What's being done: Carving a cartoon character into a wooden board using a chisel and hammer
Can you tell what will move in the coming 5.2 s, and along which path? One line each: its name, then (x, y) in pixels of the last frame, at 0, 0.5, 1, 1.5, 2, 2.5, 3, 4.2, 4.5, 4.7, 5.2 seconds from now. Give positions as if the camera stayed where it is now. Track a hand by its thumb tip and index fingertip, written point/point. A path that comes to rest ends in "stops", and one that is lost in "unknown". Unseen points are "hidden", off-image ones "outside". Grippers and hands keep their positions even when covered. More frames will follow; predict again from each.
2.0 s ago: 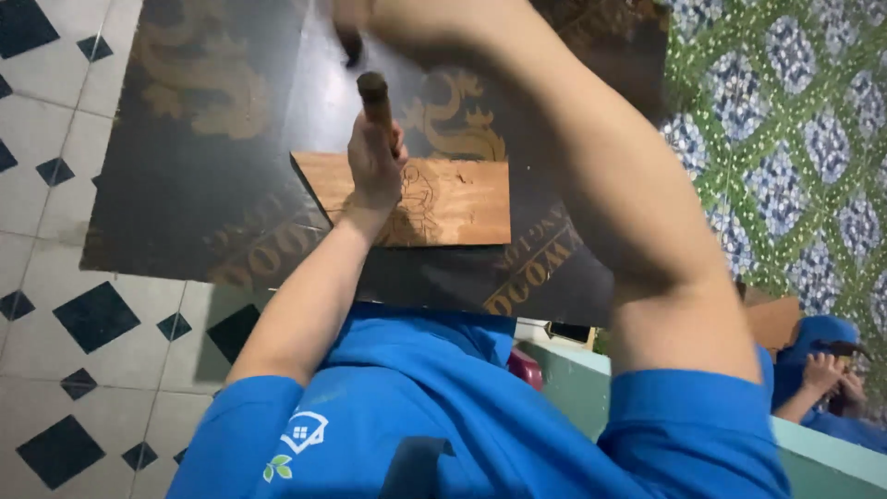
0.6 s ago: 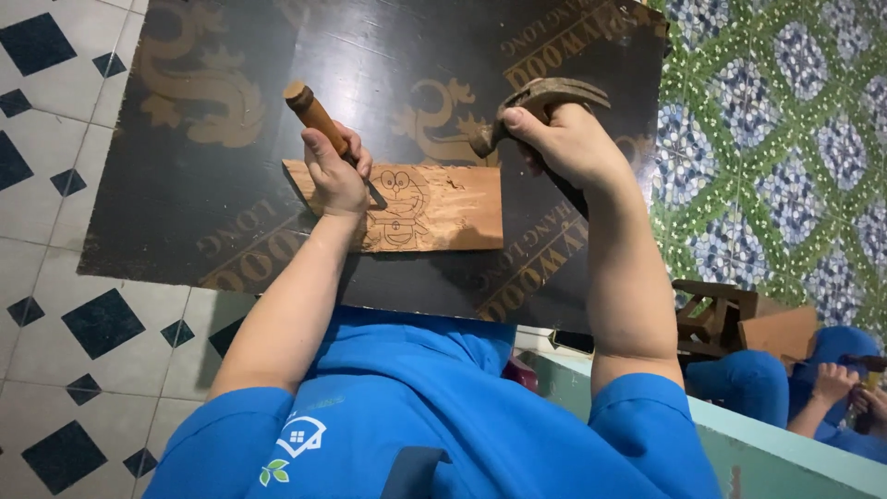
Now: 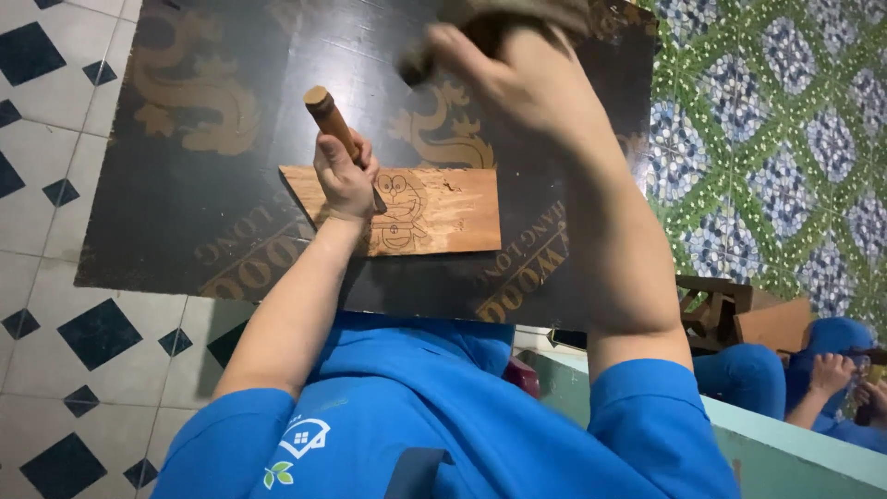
wooden-handled chisel: (344, 143) (353, 144) (319, 162) (320, 166) (328, 156) (336, 154) (349, 157) (305, 176) (282, 165) (312, 183) (457, 273)
claw hammer: (499, 28) (445, 49) (556, 97) (520, 229) (510, 248) (500, 223) (436, 70) (498, 136) (511, 258) (509, 283) (534, 279)
left hand: (323, 143)/(361, 150) (339, 143)/(370, 163) (303, 161)/(326, 157) (275, 158)/(335, 161) (292, 152)/(338, 151) (306, 154)/(355, 156) (336, 160)/(366, 165) (262, 167)/(303, 164) (254, 154)/(269, 149) (335, 187)/(335, 174) (465, 280)/(482, 273)
right hand: (431, 37)/(450, 65) (274, 61)/(313, 55) (403, 94)/(434, 126) (489, 217)/(492, 207) (481, 234)/(482, 249) (457, 220)/(469, 213) (267, 66)/(311, 69) (461, 128)/(475, 175) (493, 219)/(489, 249) (485, 263)/(487, 264) (512, 270)/(524, 249)

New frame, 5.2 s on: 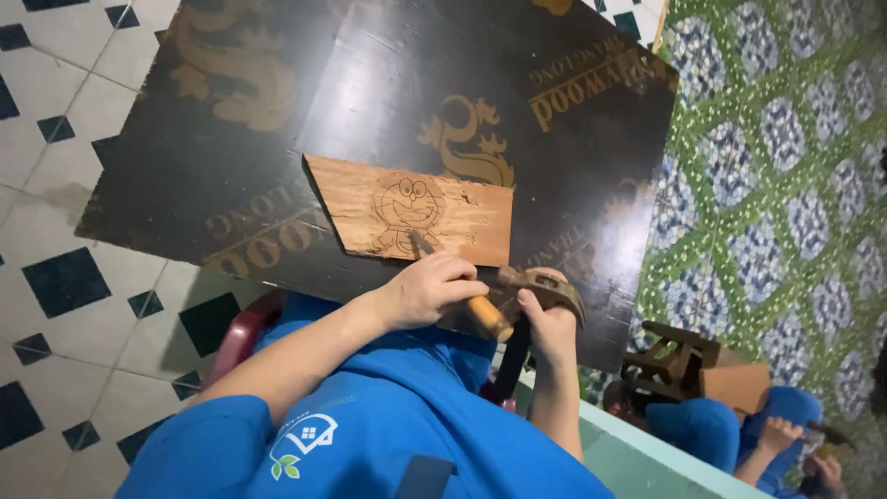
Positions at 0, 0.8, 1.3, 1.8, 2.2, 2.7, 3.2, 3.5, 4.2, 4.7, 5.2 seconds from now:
wooden-handled chisel: (460, 286) (441, 279) (441, 278) (443, 277) (449, 278) (445, 267) (445, 292) (433, 273) (441, 267) (441, 260) (443, 291)
claw hammer: (532, 305) (533, 335) (536, 346) (536, 348) (558, 364) (529, 366) (542, 356) (534, 356) (552, 374) (545, 364) (531, 348)
left hand: (468, 294)/(485, 291) (470, 287)/(463, 287) (439, 287)/(451, 289) (444, 283)/(451, 289) (446, 283)/(456, 285) (443, 282)/(456, 282) (448, 297)/(447, 304) (434, 278)/(436, 287) (435, 275)/(443, 279) (434, 269)/(454, 276) (447, 301)/(449, 307)
right hand: (513, 292)/(526, 274) (511, 333)/(527, 310) (530, 354)/(534, 326) (530, 354)/(535, 326) (547, 371)/(553, 345) (509, 362)/(526, 331) (514, 353)/(526, 328) (506, 354)/(516, 330) (525, 381)/(540, 341) (501, 359)/(511, 338) (490, 341)/(508, 328)

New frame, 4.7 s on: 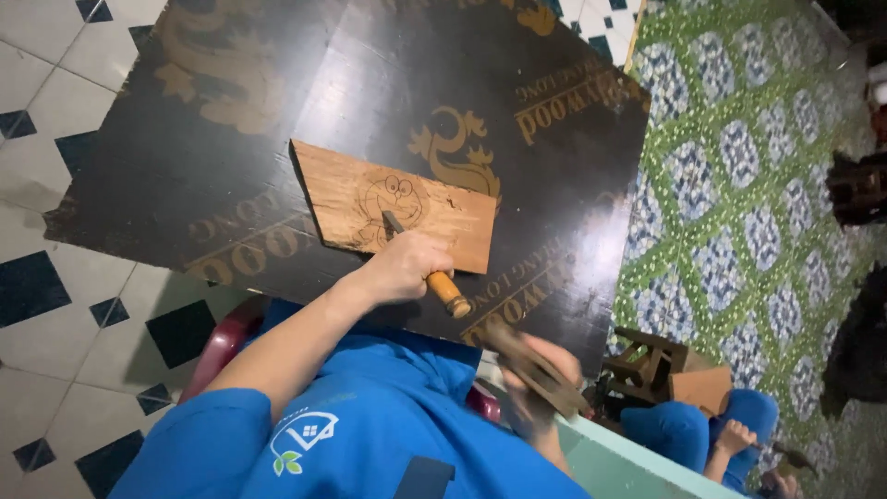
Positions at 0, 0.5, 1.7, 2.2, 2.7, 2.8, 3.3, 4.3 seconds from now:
wooden-handled chisel: (427, 268) (428, 298) (335, 215) (349, 232) (348, 199) (336, 194) (350, 200) (379, 251)
claw hammer: (531, 369) (516, 353) (481, 321) (477, 271) (520, 327) (517, 326) (510, 326) (506, 344)
wooden board with cartoon drawing: (398, 208) (398, 208) (414, 238) (412, 218) stops
left hand: (420, 276)/(439, 283) (432, 308)/(434, 314) (356, 229)/(332, 219) (375, 243)/(359, 225) (321, 179)/(335, 159) (308, 171)/(317, 158) (336, 184)/(332, 170) (413, 260)/(400, 263)
right hand: (489, 364)/(497, 343) (476, 347)/(493, 334) (467, 290)/(456, 297) (479, 227)/(472, 229) (519, 303)/(522, 288) (516, 302)/(521, 286) (508, 306)/(513, 291) (478, 336)/(487, 313)

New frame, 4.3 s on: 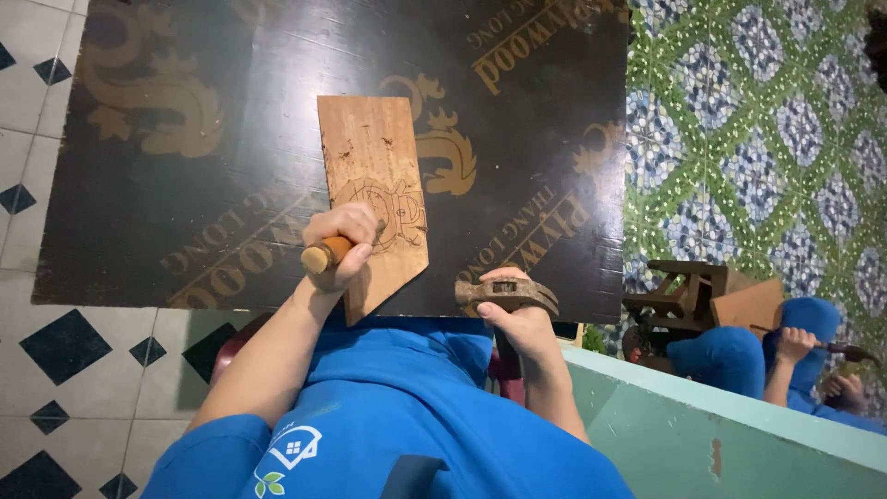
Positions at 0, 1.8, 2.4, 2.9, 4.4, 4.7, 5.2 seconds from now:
wooden-handled chisel: (341, 244) (295, 238) (330, 246) (321, 239) (332, 233) (331, 230) (324, 170)
claw hammer: (506, 308) (498, 181) (525, 257) (505, 213) (490, 192) (478, 192) (499, 262)
wooden board with cartoon drawing: (374, 201) (374, 201) (374, 201) (374, 201) (376, 197) (391, 203) (407, 268)
left hand: (376, 246)/(367, 251) (329, 233)/(329, 224) (354, 246)/(340, 249) (346, 237)/(329, 239) (376, 262)/(344, 201) (370, 273)/(361, 176) (366, 206)/(396, 168)
right hand: (475, 305)/(481, 281) (413, 228)/(419, 189) (503, 244)/(506, 230) (440, 232)/(453, 198) (457, 195)/(471, 183) (444, 198)/(462, 195) (468, 256)/(484, 288)

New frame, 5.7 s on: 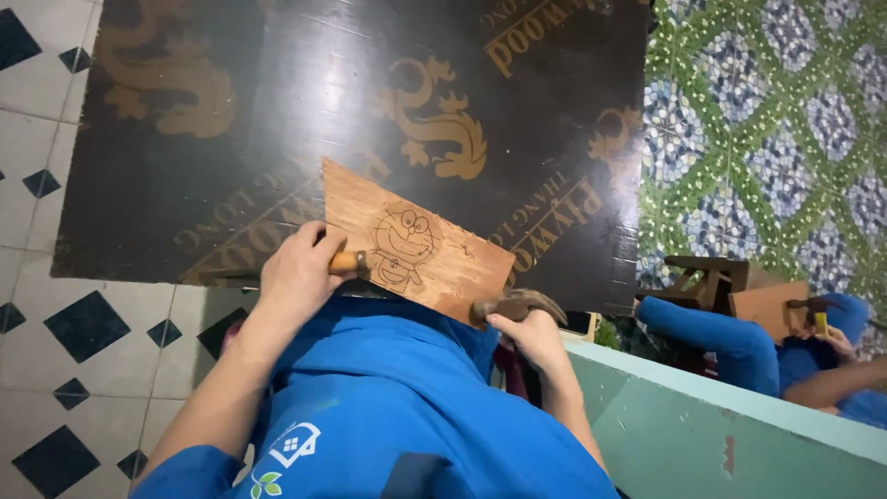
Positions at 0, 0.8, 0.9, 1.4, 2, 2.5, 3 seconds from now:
wooden-handled chisel: (322, 266) (429, 285) (426, 282) (425, 278) (427, 270) (427, 265) (414, 285)
claw hammer: (518, 312) (559, 304) (556, 304) (553, 329) (537, 366) (526, 362) (542, 325)
wooden board with cartoon drawing: (412, 244) (400, 217) stops
left hand: (354, 278)/(342, 241) (456, 314)/(459, 304) (452, 312)/(459, 299) (444, 302)/(455, 297) (437, 288)/(450, 286) (437, 285)/(448, 281) (431, 323)/(437, 313)
right hand: (481, 320)/(498, 340) (527, 295)/(548, 267) (522, 298)/(543, 271) (516, 330)/(533, 298) (475, 359)/(498, 365) (475, 374)/(503, 364) (505, 325)/(516, 294)

